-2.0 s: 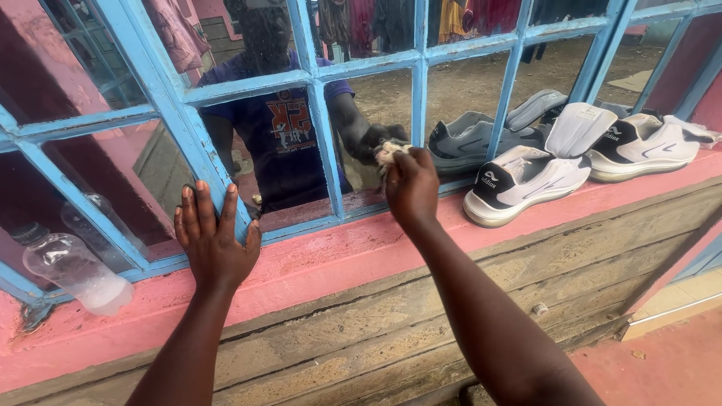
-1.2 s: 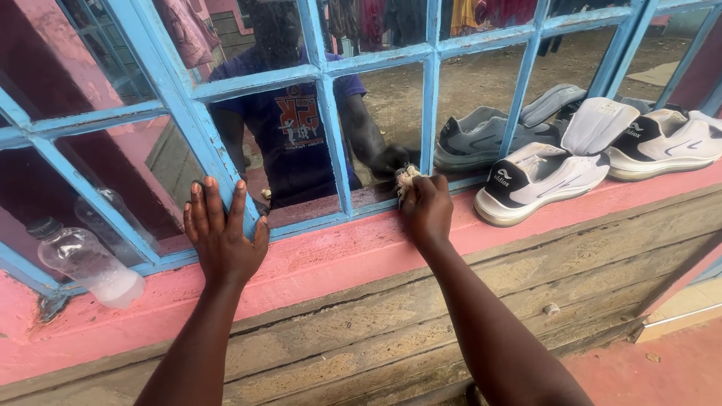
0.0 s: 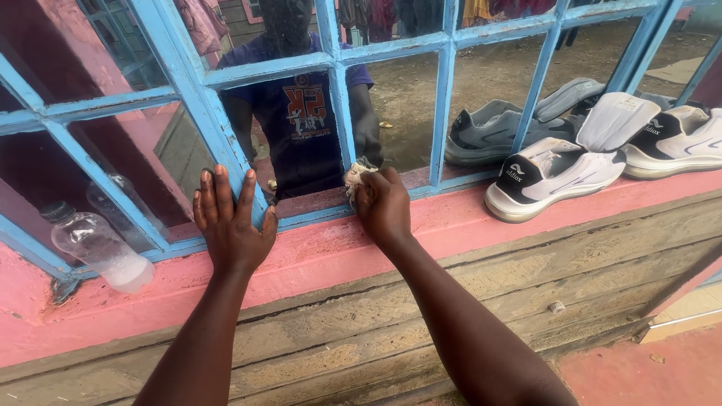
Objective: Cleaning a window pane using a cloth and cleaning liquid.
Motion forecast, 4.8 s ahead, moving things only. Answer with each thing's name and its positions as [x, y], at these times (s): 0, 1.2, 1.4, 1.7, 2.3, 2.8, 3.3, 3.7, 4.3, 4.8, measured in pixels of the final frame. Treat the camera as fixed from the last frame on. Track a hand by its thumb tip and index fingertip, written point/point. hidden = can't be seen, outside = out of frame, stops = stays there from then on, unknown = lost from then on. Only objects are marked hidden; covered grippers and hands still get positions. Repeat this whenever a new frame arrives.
crumpled beige cloth: [357, 178] [337, 277] [321, 291] [317, 297] [331, 294] [339, 291] [348, 287] [346, 286] [334, 289] [336, 279]
clear plastic bottle with black cap: [99, 248] [99, 248] [99, 248] [84, 242] [248, 268] [274, 275] [267, 280] [233, 284] [217, 296] [204, 243]
left hand: [268, 208]/[251, 172] [158, 286]/[72, 284] [137, 261]/[32, 268] [139, 259]/[64, 253] [229, 295]/[227, 249] [233, 286]/[257, 256] [225, 290]/[254, 259] [182, 297]/[216, 262] [161, 311]/[201, 270] [207, 283]/[194, 235]
right hand: [362, 187]/[363, 181] [351, 263]/[339, 257] [336, 273]/[329, 272] [329, 277]/[321, 274] [336, 276]/[333, 271] [349, 270]/[345, 270] [359, 267]/[350, 263] [356, 267]/[349, 267] [343, 269]/[337, 269] [345, 260]/[340, 259]

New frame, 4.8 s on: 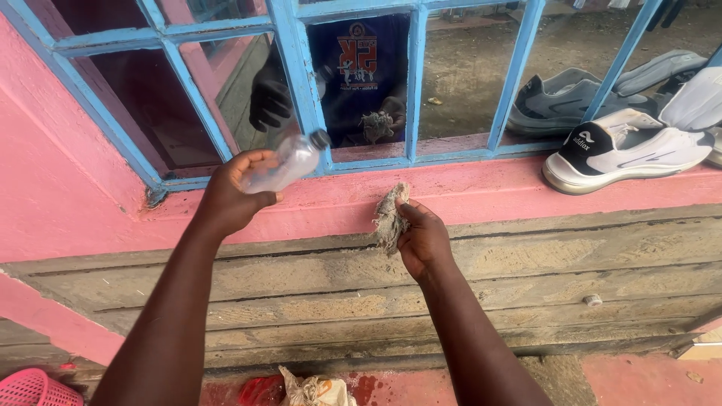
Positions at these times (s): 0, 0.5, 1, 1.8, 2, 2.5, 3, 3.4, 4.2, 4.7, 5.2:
crumpled beige cloth: [390, 218] [397, 213] [400, 210] [438, 167] [465, 137] [422, 126] [417, 134] [452, 132] [480, 137] [443, 139] [494, 102]
clear plastic bottle with black cap: [283, 164] [245, 152] [246, 151] [251, 156] stops
left hand: [281, 200]/[274, 156] [274, 177]/[240, 154] [277, 179]/[237, 154] [353, 134]/[321, 94] [354, 141]/[321, 103] [351, 142]/[324, 103] [348, 141]/[320, 101] [349, 142]/[322, 103] [356, 145]/[323, 104] stops
right hand: [402, 202]/[397, 200] [410, 197]/[403, 196] [412, 193]/[407, 192] [439, 157]/[441, 157] [456, 136]/[466, 128] [421, 138]/[430, 124] [414, 143]/[428, 134] [456, 143]/[460, 135] [483, 150]/[491, 139] [444, 152]/[452, 144] [494, 117]/[503, 106]

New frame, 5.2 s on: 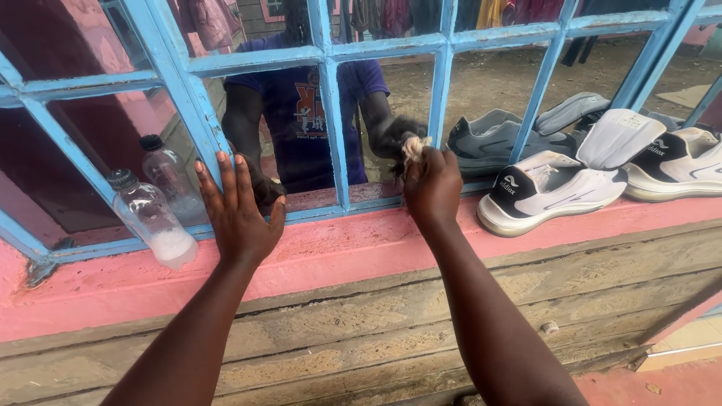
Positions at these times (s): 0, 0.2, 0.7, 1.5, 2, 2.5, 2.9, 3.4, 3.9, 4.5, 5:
crumpled beige cloth: [414, 148] [417, 130] [418, 121] [381, 124] [359, 125] [340, 96] [346, 176] [390, 148] [403, 124] [387, 150] [360, 174]
right hand: [415, 163]/[423, 152] [418, 146]/[428, 135] [418, 138]/[427, 125] [383, 145]/[388, 127] [366, 143]/[367, 125] [348, 112]/[349, 93] [352, 188]/[354, 173] [397, 163]/[398, 148] [411, 137]/[412, 120] [392, 161]/[397, 148] [363, 180]/[369, 167]

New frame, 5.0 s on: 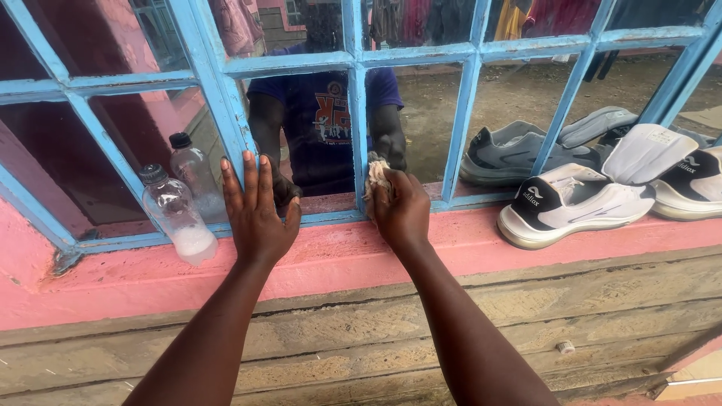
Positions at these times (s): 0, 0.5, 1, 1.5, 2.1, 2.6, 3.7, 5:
crumpled beige cloth: [377, 179] [360, 187] [359, 189] [362, 187] [364, 180] [362, 180] [349, 202] [357, 140]
right hand: [379, 186]/[387, 173] [357, 196]/[372, 179] [354, 198]/[373, 180] [357, 197]/[378, 177] [356, 190]/[381, 171] [357, 191]/[382, 172] [343, 206]/[357, 205] [353, 149]/[368, 138]

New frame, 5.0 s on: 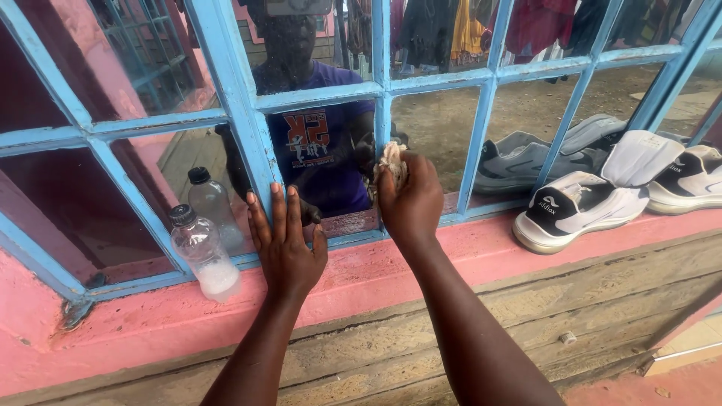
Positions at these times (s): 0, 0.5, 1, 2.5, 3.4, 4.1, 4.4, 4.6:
crumpled beige cloth: [391, 160] [389, 131] [392, 194] [421, 172] [384, 228] [372, 248] [369, 251] [366, 253]
left hand: [315, 227]/[289, 189] [314, 228]/[290, 189] [313, 227]/[290, 189] [317, 227]/[295, 191] [326, 234]/[303, 201] [356, 248]/[369, 250] [352, 250]/[358, 247] [349, 251]/[354, 248]
right hand: [388, 169]/[402, 158] [384, 141]/[402, 129] [389, 205]/[403, 195] [428, 182]/[425, 171] [384, 228]/[388, 217] [376, 241]/[381, 239] [372, 247]/[380, 248] [373, 248]/[376, 248]

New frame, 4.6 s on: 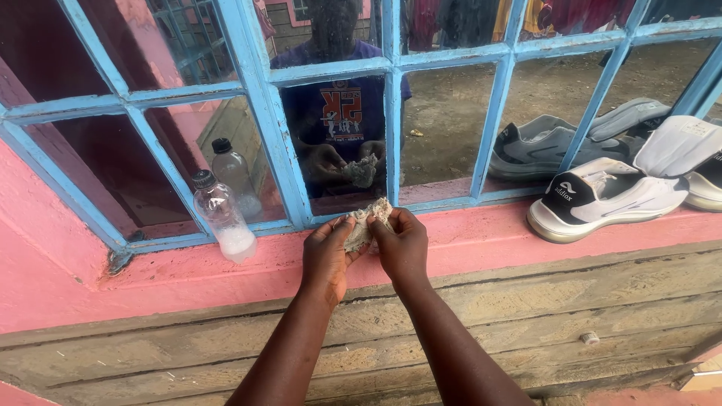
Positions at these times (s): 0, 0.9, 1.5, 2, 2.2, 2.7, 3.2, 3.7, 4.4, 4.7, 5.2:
crumpled beige cloth: [365, 223] [376, 223] [371, 221] [364, 221] [359, 212] [380, 207] [385, 201] [390, 201] [371, 206] [390, 206] [390, 206]
left hand: [349, 219]/[355, 218] [379, 248]/[369, 214] [371, 234]/[364, 205] [363, 232]/[360, 210] [354, 221]/[352, 200] [377, 220]/[379, 199] [388, 219]/[385, 204] [390, 216]/[388, 195] [360, 218]/[371, 202] [384, 216]/[394, 203] [385, 219]/[396, 209]
right hand: [372, 218]/[376, 219] [375, 223]/[379, 220] [380, 227]/[374, 215] [376, 227]/[368, 218] [410, 196]/[405, 198] [415, 196]/[416, 199] stops

